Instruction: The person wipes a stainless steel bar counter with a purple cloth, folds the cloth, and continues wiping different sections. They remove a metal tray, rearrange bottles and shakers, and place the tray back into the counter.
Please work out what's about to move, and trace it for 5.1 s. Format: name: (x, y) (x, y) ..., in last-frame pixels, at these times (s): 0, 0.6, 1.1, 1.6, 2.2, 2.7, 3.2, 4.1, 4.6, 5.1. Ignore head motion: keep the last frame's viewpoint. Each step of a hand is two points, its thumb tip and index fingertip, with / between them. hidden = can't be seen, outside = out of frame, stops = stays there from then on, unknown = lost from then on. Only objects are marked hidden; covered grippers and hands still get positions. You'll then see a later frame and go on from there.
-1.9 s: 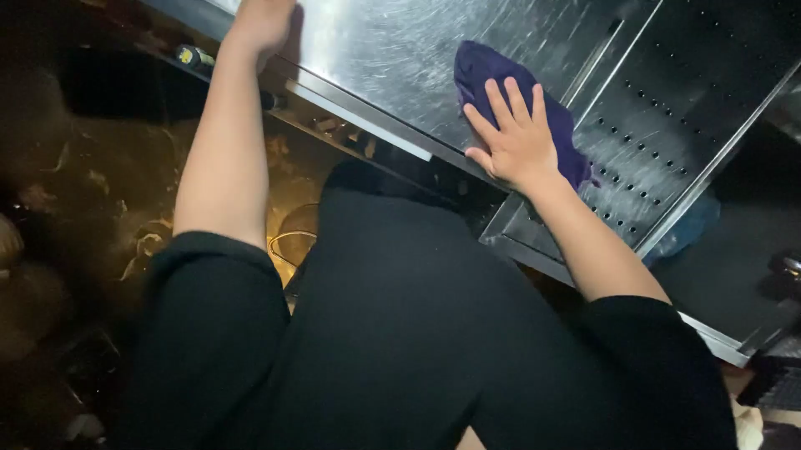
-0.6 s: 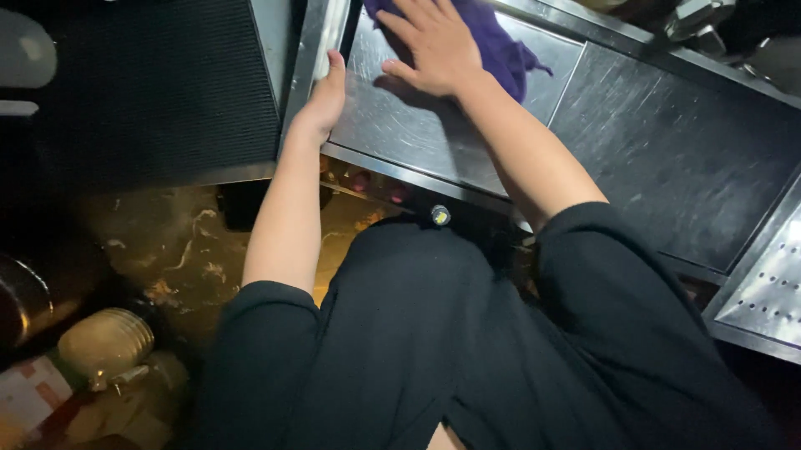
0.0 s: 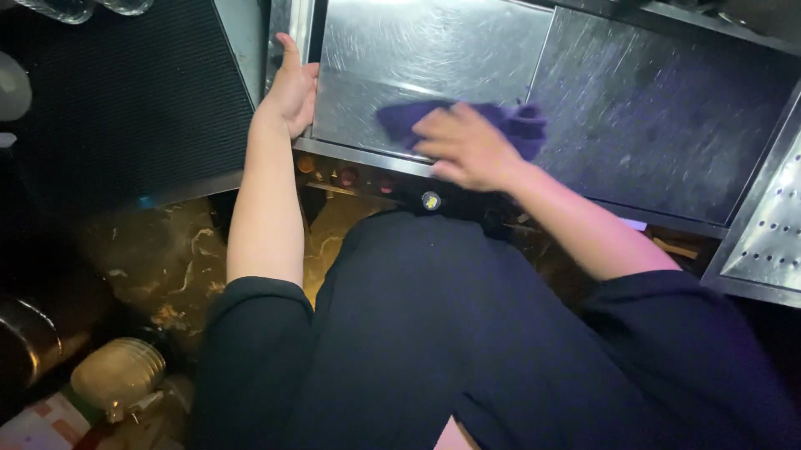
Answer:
purple cloth: (463, 125) (420, 38) (427, 136) (536, 114) (498, 95) (476, 136) (481, 130) (491, 118) (469, 110) (338, 49)
stainless steel sliding lid: (423, 75) (424, 88) (420, 78) (411, 76) (399, 68) (380, 66) (369, 75) (369, 79) (368, 77) (402, 72)
left hand: (280, 35)/(321, 62) (272, 36)/(340, 60) (269, 31)/(320, 62) (323, 51)/(328, 62) (275, 38)/(274, 58) (247, 35)/(248, 52) (233, 31)/(241, 43) (233, 35)/(239, 48) (235, 32)/(239, 43) (166, 32)/(241, 32)
right hand: (425, 157)/(421, 148) (313, 45)/(316, 27) (354, 164)/(360, 116) (455, 65)/(504, 36) (444, 103)/(491, 63) (419, 160)/(461, 112) unknown

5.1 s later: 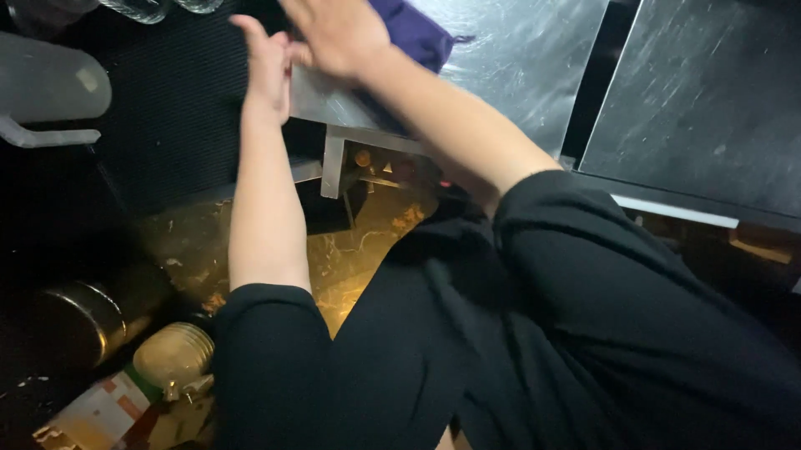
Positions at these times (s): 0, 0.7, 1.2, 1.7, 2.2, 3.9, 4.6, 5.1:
purple cloth: (403, 35) (526, 162) (650, 166) (759, 189) outside hidden hidden outside
stainless steel sliding lid: (469, 56) (461, 50) (474, 56) (524, 57) (596, 40) hidden hidden hidden
left hand: (242, 23)/(307, 23) (331, 19)/(311, 14) (353, 35)/(330, 9) (463, 61)/(437, 27) (618, 78)/(570, 54) (615, 58)/(581, 44) (575, 72)/(546, 62) (633, 56)/(596, 44)
right hand: (289, 73)/(270, 4) (553, 198)/(534, 160) (704, 179)/(721, 142) outside outside unknown

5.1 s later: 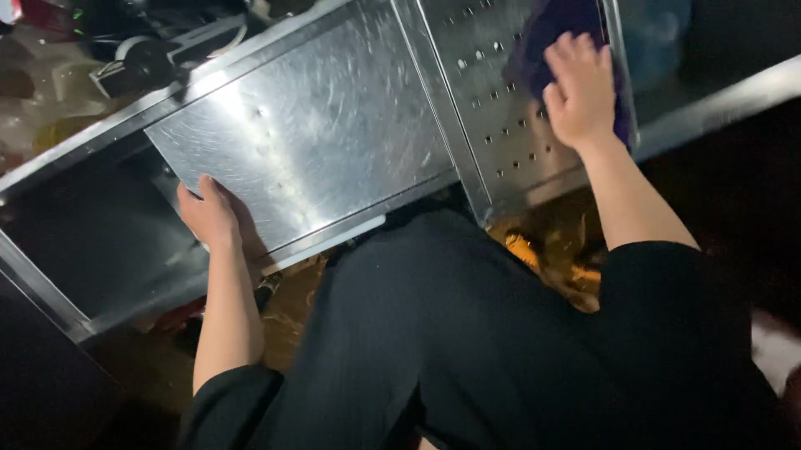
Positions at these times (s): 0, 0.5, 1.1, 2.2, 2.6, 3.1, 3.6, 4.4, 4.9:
purple cloth: (561, 56) (330, 150) (137, 313) (11, 429) (104, 368) (106, 399) (173, 380) outside outside
left hand: (202, 181)/(187, 179) (212, 182)/(203, 169) (176, 316)/(152, 308) outside (80, 367)/(85, 352) (66, 386)/(71, 366) (74, 374)/(82, 362) outside outside
right hand: (549, 80)/(546, 45) (298, 180)/(275, 152) (164, 322)/(132, 312) outside/(50, 388) (133, 390)/(110, 387) (144, 413)/(166, 424) (231, 404)/(231, 413) (184, 444)/(185, 429) (70, 440)/(43, 431)

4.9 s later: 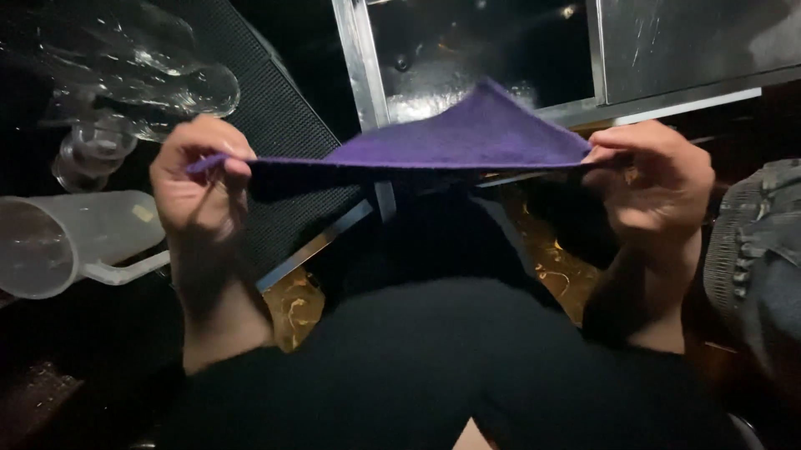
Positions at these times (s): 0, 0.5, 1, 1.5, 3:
purple cloth: (444, 140) (416, 154) (425, 132) (434, 141) (589, 103)
left hand: (248, 160)/(236, 158) (330, 184)/(321, 159) (320, 163)/(324, 157) (325, 114)/(318, 114) (539, 131)/(552, 109)
right hand: (578, 174)/(599, 136) (482, 159)/(484, 125) (523, 153)/(515, 145) (520, 148)/(558, 88) (635, 95)/(649, 87)

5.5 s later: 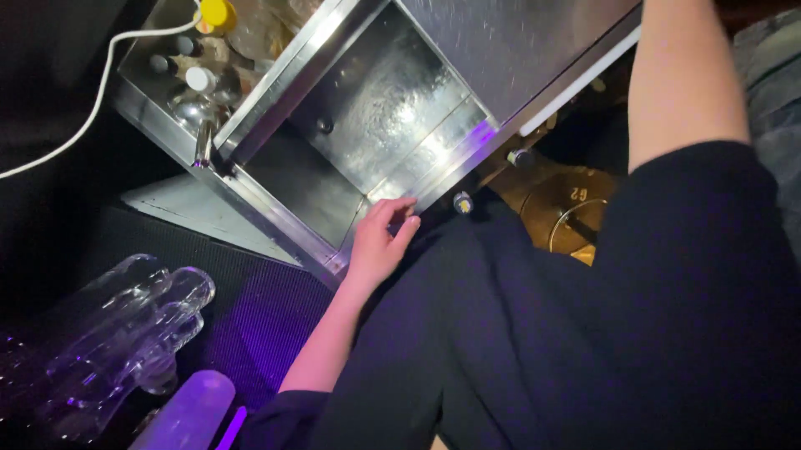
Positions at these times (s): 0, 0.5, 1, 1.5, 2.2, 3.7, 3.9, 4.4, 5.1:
purple cloth: hidden (552, 39) (546, 46) (539, 54) (489, 93) (538, 6) (504, 56) outside outside
left hand: (415, 221)/(414, 202) (410, 208)/(412, 193) (417, 215)/(418, 199) (429, 220)/(430, 201) (465, 245)/(470, 224) (425, 235)/(420, 215) (428, 235)/(422, 216) (425, 239)/(416, 223) (414, 243)/(407, 224)

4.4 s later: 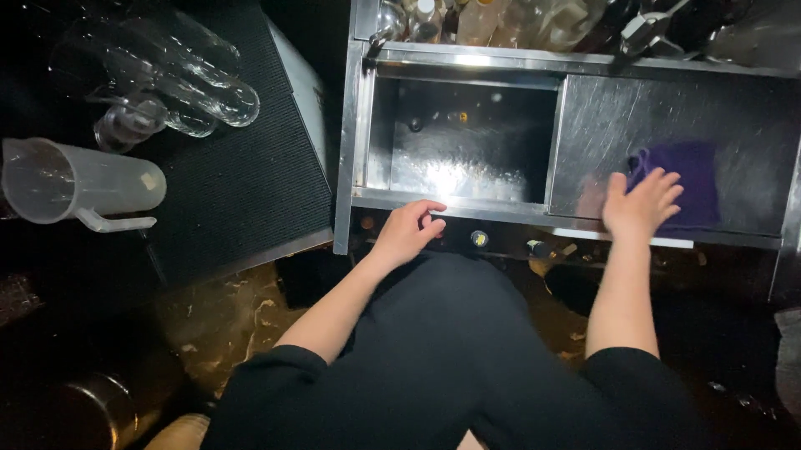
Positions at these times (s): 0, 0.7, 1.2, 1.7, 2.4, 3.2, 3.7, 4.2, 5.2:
purple cloth: (676, 185) (653, 168) (708, 176) (624, 175) (630, 173) (586, 172) (586, 171) (584, 179) (563, 198)
left hand: (442, 224)/(444, 211) (435, 217)/(438, 205) (439, 216)/(441, 202) (442, 213)/(455, 204) (445, 218)/(450, 206) (450, 222)/(460, 214) (440, 223)/(446, 212) (435, 225)/(440, 214) (423, 189)/(429, 187)
right hand: (615, 177)/(658, 169) (590, 161)/(643, 152) (644, 168)/(687, 161) (587, 203)/(599, 183) (590, 205)/(605, 181) (522, 204)/(563, 179) (525, 199)/(565, 177) (518, 201)/(560, 185) (532, 183)/(578, 162)

